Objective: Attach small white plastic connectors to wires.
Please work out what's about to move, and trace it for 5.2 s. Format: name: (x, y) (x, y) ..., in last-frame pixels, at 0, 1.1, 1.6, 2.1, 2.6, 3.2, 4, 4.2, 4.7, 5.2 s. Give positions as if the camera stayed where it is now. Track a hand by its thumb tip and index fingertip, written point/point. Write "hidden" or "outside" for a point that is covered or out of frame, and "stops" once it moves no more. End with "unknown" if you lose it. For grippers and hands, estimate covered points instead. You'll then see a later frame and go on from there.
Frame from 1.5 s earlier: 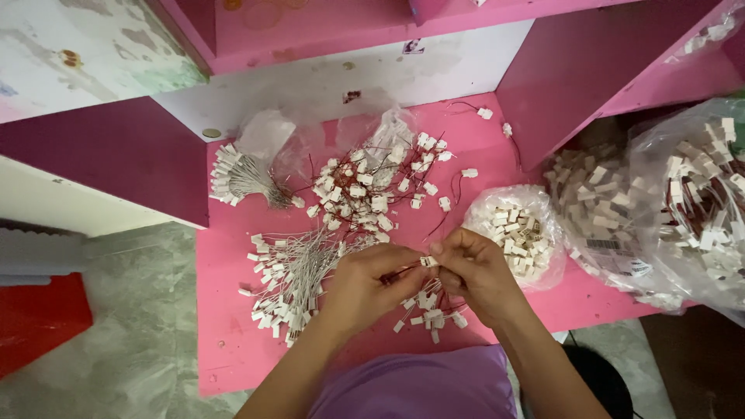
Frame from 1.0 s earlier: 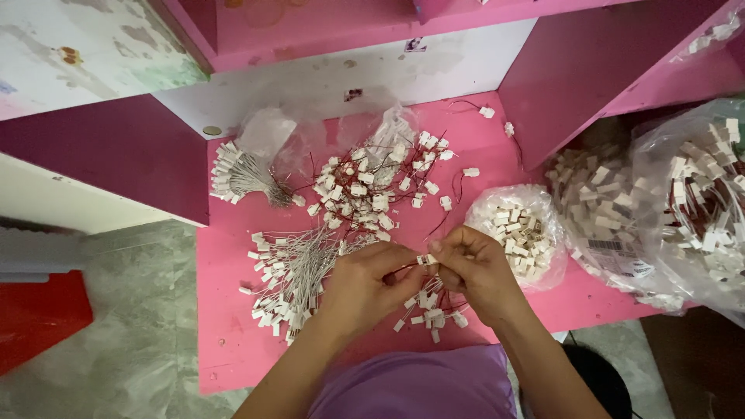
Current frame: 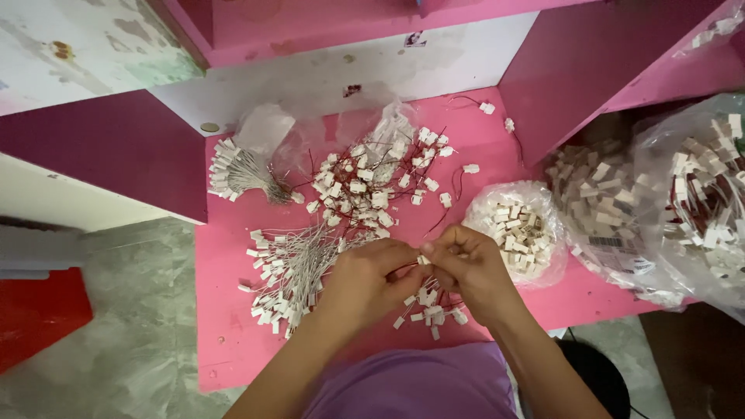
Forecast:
white connector with red wires: (423, 260) (506, 252) (426, 281) (378, 306) (409, 295) (399, 306) (417, 284) (423, 267) (423, 263) (417, 258)
white wire with plug: hidden hidden (283, 296) (349, 290) (361, 251) (377, 244) (367, 282) (381, 280) (377, 280) (382, 273)
left hand: (421, 271)/(419, 258) (294, 311)/(293, 313) (310, 296)/(306, 290) (356, 300)/(357, 278) (364, 269)/(371, 260) (377, 260)/(380, 257) (359, 222)/(369, 218) (395, 252)/(402, 250) (391, 250)/(396, 250) (386, 260)/(390, 264)
right hand: (429, 246)/(440, 259) (505, 229)/(507, 247) (416, 257)/(419, 264) (364, 291)/(360, 291) (395, 273)/(391, 281) (385, 282)/(381, 288) (401, 262)/(391, 269) (415, 237)/(405, 239) (418, 234)/(413, 241) (421, 232)/(413, 246)

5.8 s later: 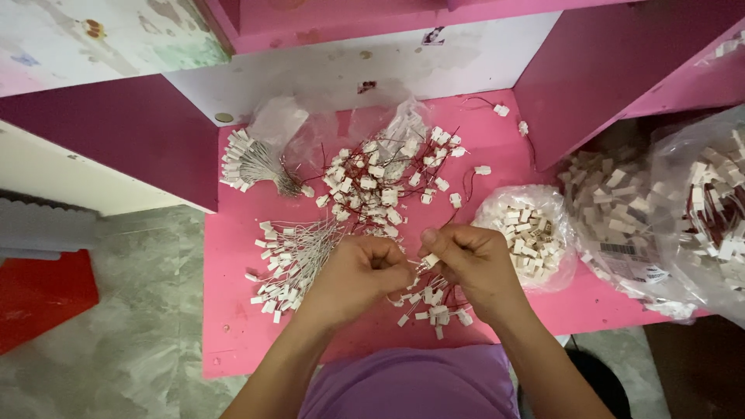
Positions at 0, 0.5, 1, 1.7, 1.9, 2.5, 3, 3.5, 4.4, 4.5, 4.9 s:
white connector with red wires: (430, 262) (422, 261) (424, 260) (460, 285) (446, 280) (450, 273) (439, 251) (444, 254) (450, 290) (459, 283) (459, 283)
white wire with plug: (406, 287) (410, 273) (413, 272) (434, 271) (413, 294) (416, 296) (413, 260) (417, 264) (435, 303) (425, 302) (425, 302)
left hand: (407, 274)/(404, 283) (413, 268)/(407, 275) (409, 261)/(408, 265) (394, 251)/(396, 244) (420, 259)/(412, 247) (437, 261)/(435, 244) (432, 261)/(434, 242) (437, 265)/(438, 249) (428, 305)/(423, 294) (424, 274)/(418, 273) (427, 245)/(423, 236)
right hand: (431, 234)/(427, 255) (419, 240)/(414, 252) (423, 239)/(418, 253) (454, 263)/(451, 284) (444, 262)/(438, 274) (445, 253)/(445, 260) (452, 242)/(445, 249) (447, 246)/(449, 257) (457, 278)/(456, 277) (461, 274)/(462, 276) (475, 265)/(473, 267)

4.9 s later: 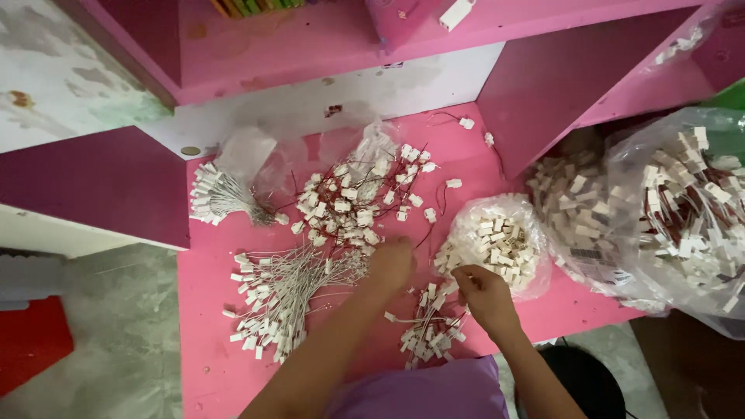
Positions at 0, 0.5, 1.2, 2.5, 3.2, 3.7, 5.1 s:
red wire with white plug: (428, 229) (428, 229) (428, 229) (405, 282) (395, 299) (395, 298) (382, 304)
white connector housing: hidden hidden hidden (428, 317) (426, 291) (424, 291) (427, 278)
left hand: (408, 256)/(403, 247) (412, 252)/(404, 246) (414, 250)/(406, 238) (408, 268)/(412, 263) (404, 290)/(407, 292) (405, 283)/(408, 286) (394, 294)/(386, 302)
right hand: (455, 274)/(453, 276) (454, 263)/(449, 264) (455, 256)/(449, 252) (398, 299)/(393, 311) (429, 263)/(420, 268) (428, 262)/(417, 270) (435, 261)/(427, 269)

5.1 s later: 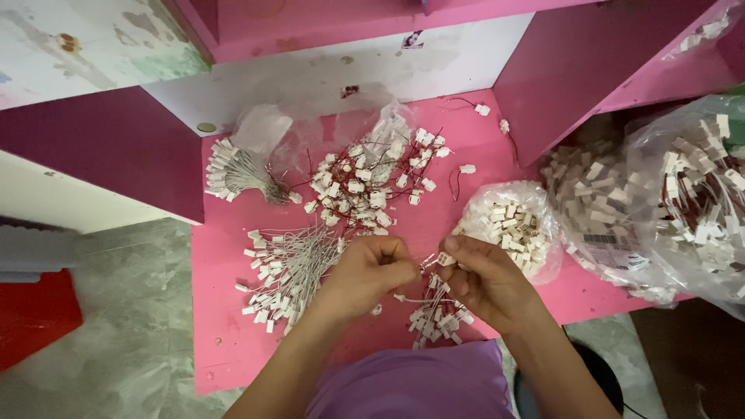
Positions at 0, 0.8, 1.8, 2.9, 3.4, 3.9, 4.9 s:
red wire with white plug: (402, 283) (399, 288) (401, 289) (421, 286) (421, 293) (413, 292) (410, 267)
white connector housing: (446, 258) (432, 264) (424, 264) (440, 271) (434, 268) (433, 267) (433, 255)
left hand: (414, 273)/(406, 280) (414, 273)/(406, 282) (419, 265)/(410, 274) (389, 253)/(386, 241) (422, 263)/(419, 246) (422, 255)/(421, 243) (428, 267)/(428, 246)
right hand: (454, 242)/(446, 250) (442, 249)/(432, 256) (434, 251)/(423, 257) (445, 260)/(442, 272) (434, 254)/(424, 259) (438, 249)/(428, 264) (443, 239)/(447, 248)

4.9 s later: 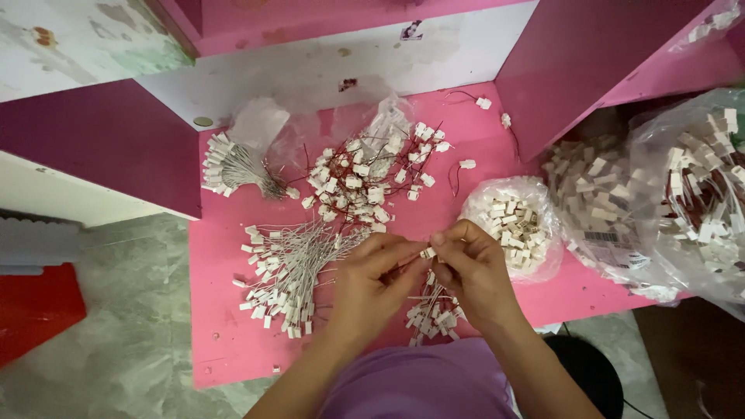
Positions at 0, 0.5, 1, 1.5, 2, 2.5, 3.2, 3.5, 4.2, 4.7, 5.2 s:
red wire with white plug: (404, 264) (387, 277) (393, 285) (356, 323) (384, 334) (397, 331) (403, 340) (405, 290) (405, 295) (399, 284) hidden
white connector housing: (427, 253) (408, 265) (411, 264) (358, 295) (382, 307) (395, 301) (398, 322) (421, 262) (419, 269) (417, 254) (404, 264)
white wire with plug: hidden hidden (260, 282) (336, 277) (337, 268) (366, 271) (358, 271) (390, 255) (375, 273) (393, 273) (395, 272)
left hand: (422, 264)/(422, 243) (395, 269)/(398, 253) (284, 281)/(277, 280) (331, 269)/(336, 274) (310, 246)/(314, 249) (328, 264)/(348, 261) (333, 236)/(342, 232) (388, 269)/(386, 272) (378, 261)/(382, 260) (387, 277)/(385, 280) (390, 277)/(387, 282)
right hand: (438, 237)/(442, 245) (415, 251)/(419, 258) (412, 244)/(409, 259) (341, 281)/(339, 286) (358, 295)/(355, 303) (374, 285)/(377, 294) (373, 306)/(370, 310) (408, 237)/(398, 241) (410, 241)/(402, 248) (419, 232)/(403, 244) (398, 248)/(394, 246)

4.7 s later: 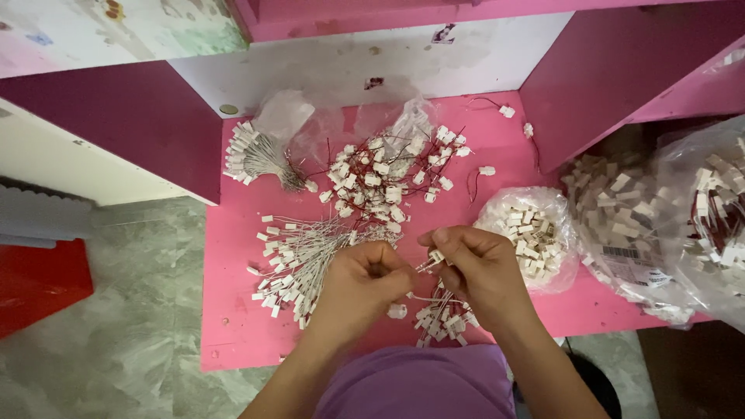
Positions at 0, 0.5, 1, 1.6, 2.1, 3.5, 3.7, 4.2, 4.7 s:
red wire with white plug: (414, 285) hidden hidden (423, 281) (437, 280) (417, 267) (409, 278) (456, 305) (456, 305)
white connector housing: (435, 256) (422, 265) (435, 266) (448, 267) (451, 282) (438, 256) (431, 261) (464, 284) hidden
white wire with plug: (410, 274) (412, 272) (408, 283) (404, 295) (421, 298) (416, 265) (410, 275) (444, 303) (444, 303)
left hand: (407, 276)/(405, 279) (410, 277)/(406, 281) (411, 271)/(406, 275) (380, 247)/(384, 248) (392, 252)/(386, 250) (434, 263)/(437, 250) (429, 269)/(430, 255) (364, 224)/(357, 218) (374, 217)/(374, 202)
right hand: (442, 234)/(424, 244) (421, 248)/(415, 246) (413, 248)/(407, 251) (454, 247)/(448, 264) (453, 260)/(446, 278) (449, 244)/(451, 253) (439, 251)/(441, 261) (470, 275)/(473, 280) (444, 240)/(430, 247)

